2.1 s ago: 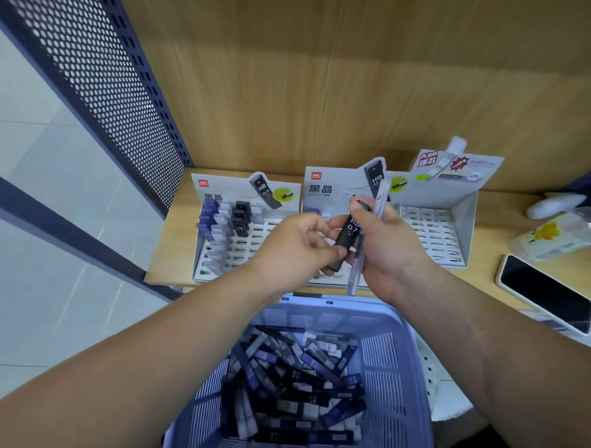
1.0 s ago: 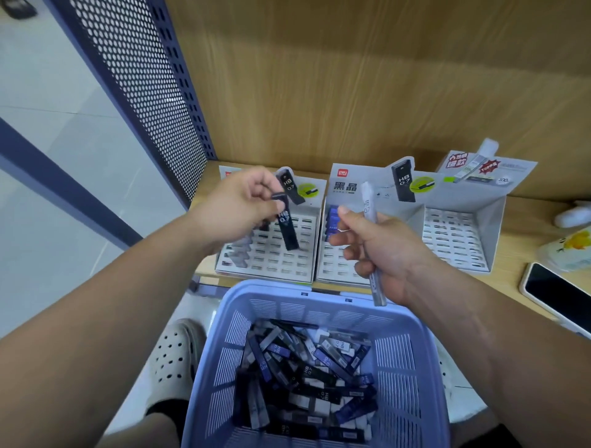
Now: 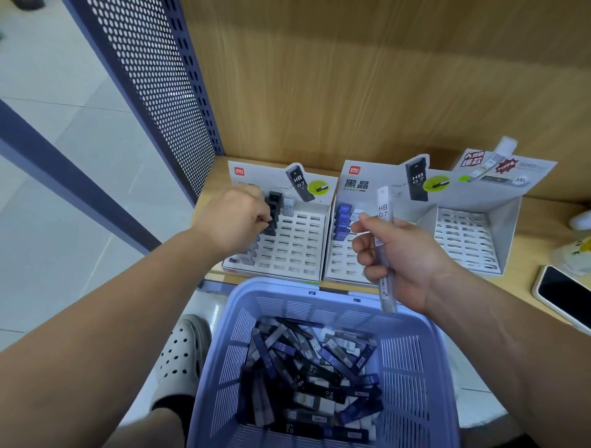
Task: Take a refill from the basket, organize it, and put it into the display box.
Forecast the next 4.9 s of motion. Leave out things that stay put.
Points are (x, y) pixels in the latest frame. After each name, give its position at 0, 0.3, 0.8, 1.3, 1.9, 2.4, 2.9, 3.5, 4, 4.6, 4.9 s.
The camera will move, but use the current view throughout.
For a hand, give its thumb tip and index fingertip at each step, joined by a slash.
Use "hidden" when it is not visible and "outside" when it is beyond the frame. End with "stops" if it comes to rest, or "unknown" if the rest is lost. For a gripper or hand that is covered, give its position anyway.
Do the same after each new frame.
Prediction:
translucent white lead refill case: (385, 275) (384, 256) (372, 243) (344, 244) (286, 202) (288, 208) stops
translucent white lead refill case: (385, 212) (410, 193) (403, 208) (379, 215) (387, 233) (388, 234) (384, 240) (349, 262) (289, 214) stops
left hand: (259, 224)/(262, 224) (343, 227)/(329, 240) (368, 263)/(384, 250) (358, 231)/(360, 224) (286, 192)/(292, 189) (283, 198)/(283, 198) (280, 206)/(287, 207) (249, 231)/(241, 189) (254, 231)/(247, 180) (256, 237)/(243, 182) (254, 237)/(241, 184)
right hand: (357, 217)/(353, 231) (381, 188)/(371, 198) (390, 197)/(364, 206) (354, 225)/(356, 229) (386, 209)/(365, 221) (385, 214)/(364, 221) (381, 221)/(364, 224) (352, 243)/(352, 228) (301, 204)/(301, 199) (295, 205)/(294, 201) (295, 211)/(295, 212)

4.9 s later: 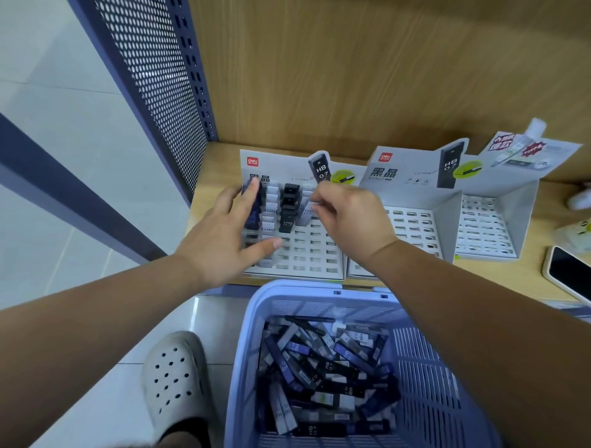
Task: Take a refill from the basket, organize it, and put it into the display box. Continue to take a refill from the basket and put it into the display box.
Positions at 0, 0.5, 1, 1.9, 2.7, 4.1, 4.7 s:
bunch of assorted lead refill cases: hidden hidden hidden (356, 386) (346, 398) (337, 344) (340, 342)
left hand: (280, 239)/(254, 176) (254, 262)/(222, 217) (237, 383)/(245, 343) (238, 391)/(258, 340) (248, 388)/(259, 332) (321, 359)/(305, 353) (311, 354)/(317, 353)
right hand: (317, 205)/(318, 206) (335, 282)/(336, 288) (358, 377)/(365, 332) (326, 391)/(328, 355) (329, 419)/(318, 384) (312, 342)/(312, 325) (312, 327)/(316, 315)

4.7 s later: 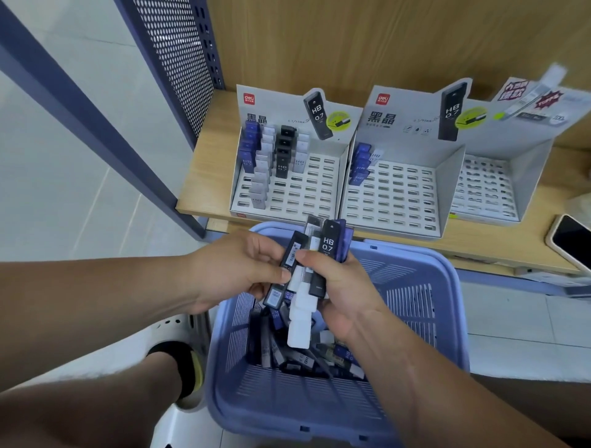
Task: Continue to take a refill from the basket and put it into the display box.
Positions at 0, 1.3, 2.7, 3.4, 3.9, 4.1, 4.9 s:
bunch of assorted lead refill cases: (319, 272) (401, 216) (393, 206) (392, 205) (451, 188) (483, 192) outside
black HB lead refill case: (286, 270) (296, 151) (280, 167) (284, 170) stops
white-capped clear refill case: (300, 325) (391, 284) (388, 271) (385, 270) (412, 244) (436, 243) (556, 244)
white-capped clear refill case: (302, 308) (385, 260) (382, 249) (380, 249) (410, 229) (433, 227) (564, 265)
white-capped clear refill case: (297, 279) (375, 219) (372, 211) (370, 211) (420, 191) (448, 189) (587, 232)
white-capped clear refill case: (307, 296) (395, 244) (392, 235) (389, 234) (424, 216) (449, 215) (584, 257)
black HB lead refill case: (325, 257) (407, 191) (402, 184) (400, 184) (456, 175) (489, 177) outside
left hand: (289, 279)/(294, 278) (312, 132)/(316, 154) (278, 154)/(284, 152) (291, 160)/(288, 161) (417, 248)/(410, 233) (437, 255)/(429, 240) (550, 245)/(557, 249)
right hand: (293, 256)/(299, 248) (369, 192)/(366, 183) (365, 186)/(366, 182) (361, 187)/(363, 182) (423, 169)/(434, 166) (455, 166)/(461, 166) outside

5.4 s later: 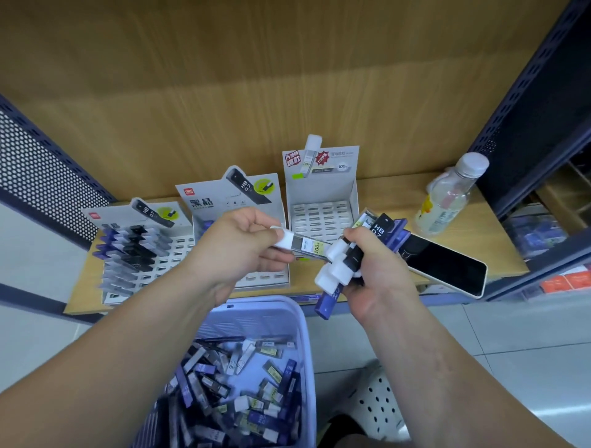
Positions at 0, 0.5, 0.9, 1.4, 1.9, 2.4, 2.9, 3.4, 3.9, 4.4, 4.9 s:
bunch of assorted lead refill cases: (360, 257) (376, 248) (393, 247) (396, 250) (392, 251) (389, 251) (383, 253) (383, 252) (388, 254) (382, 253) (381, 261)
white-capped clear refill case: (303, 244) (321, 238) (328, 254) (326, 267) (294, 219) (295, 219) (297, 216) (302, 216) stops
white-capped clear refill case: (329, 280) (345, 265) (361, 262) (363, 270) (359, 273) (356, 275) (352, 276) (350, 277) (351, 272) (328, 249) (293, 215)
white-capped clear refill case: (338, 249) (358, 239) (375, 235) (374, 241) (369, 243) (366, 246) (362, 247) (360, 247) (362, 247) (352, 246) (353, 253)
white-capped clear refill case: (343, 271) (360, 261) (378, 257) (378, 263) (374, 266) (372, 269) (367, 270) (365, 270) (364, 270) (356, 269) (358, 273)
black HB lead refill case: (368, 242) (389, 235) (406, 232) (407, 236) (401, 236) (398, 238) (393, 238) (392, 238) (395, 242) (387, 241) (385, 245)
small white display box with red starburst: (323, 203) (323, 203) (322, 206) (326, 231) stops
left hand: (278, 233)/(280, 231) (299, 226)/(309, 227) (311, 247)/(317, 241) (308, 252)/(317, 256) (291, 212)/(291, 212) (294, 210)/(295, 209) (294, 208)/(294, 208) (295, 216)/(301, 209) (349, 277)/(352, 259) (304, 254)/(320, 235) (268, 200)/(279, 190)
right hand: (338, 234)/(346, 234) (359, 225)/(364, 229) (376, 221)/(382, 227) (373, 226)/(382, 231) (370, 225)/(377, 229) (367, 226)/(373, 231) (363, 226)/(369, 229) (362, 228)/(368, 227) (364, 232)/(375, 233) (356, 230)/(364, 228) (354, 234)/(362, 233)

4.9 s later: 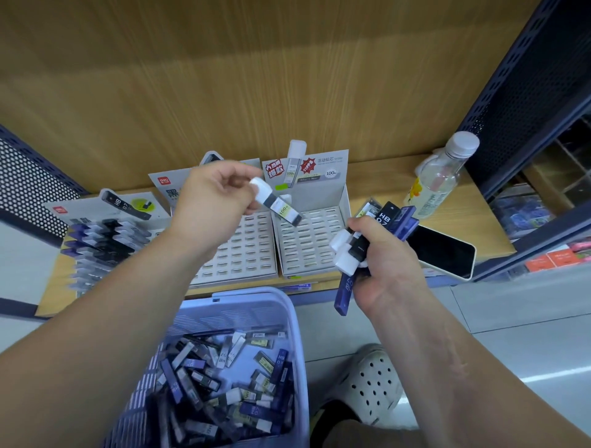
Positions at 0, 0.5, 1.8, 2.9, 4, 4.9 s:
white-capped clear refill case: (342, 240) (342, 240) (331, 242) (283, 215) stops
white-capped clear refill case: (347, 261) (349, 262) (336, 264) (342, 262) (337, 257) (279, 190)
left hand: (250, 188)/(261, 176) (275, 203)/(282, 199) (323, 244)/(331, 248) (274, 206)/(276, 204) (334, 261)/(330, 254) (263, 181)/(267, 172)

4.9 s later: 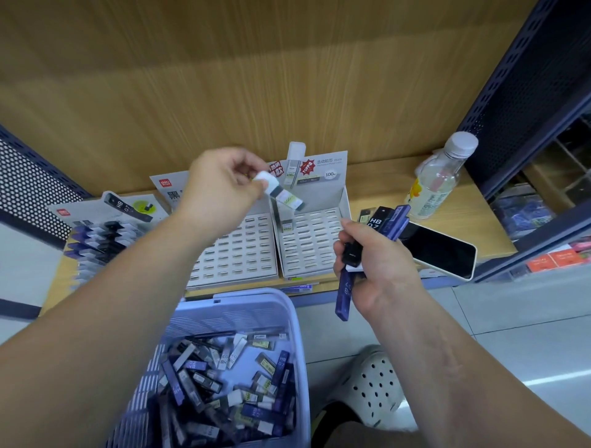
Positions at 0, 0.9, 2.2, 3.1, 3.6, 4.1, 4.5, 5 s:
bunch of assorted lead refill cases: (369, 253) (364, 251) (334, 255) (145, 262) (214, 252) (200, 265) (210, 261) (210, 260)
white-capped clear refill case: (279, 191) (285, 219) stops
black HB lead refill case: (368, 236) (361, 236) (320, 232) (102, 226) (134, 244) (99, 258) (98, 266) (106, 263)
left hand: (263, 182)/(267, 173) (276, 211)/(284, 208) (318, 275)/(312, 277) (69, 257)/(57, 244) (109, 250)/(104, 243) (92, 247)/(103, 244) (85, 252)/(100, 249) (90, 255)/(102, 257)
right hand: (336, 222)/(340, 224) (329, 222)/(335, 223) (291, 218)/(309, 228) (95, 217)/(102, 232) (182, 248)/(197, 246) (169, 262)/(181, 259) (179, 257)/(190, 253) (182, 252)/(189, 250)

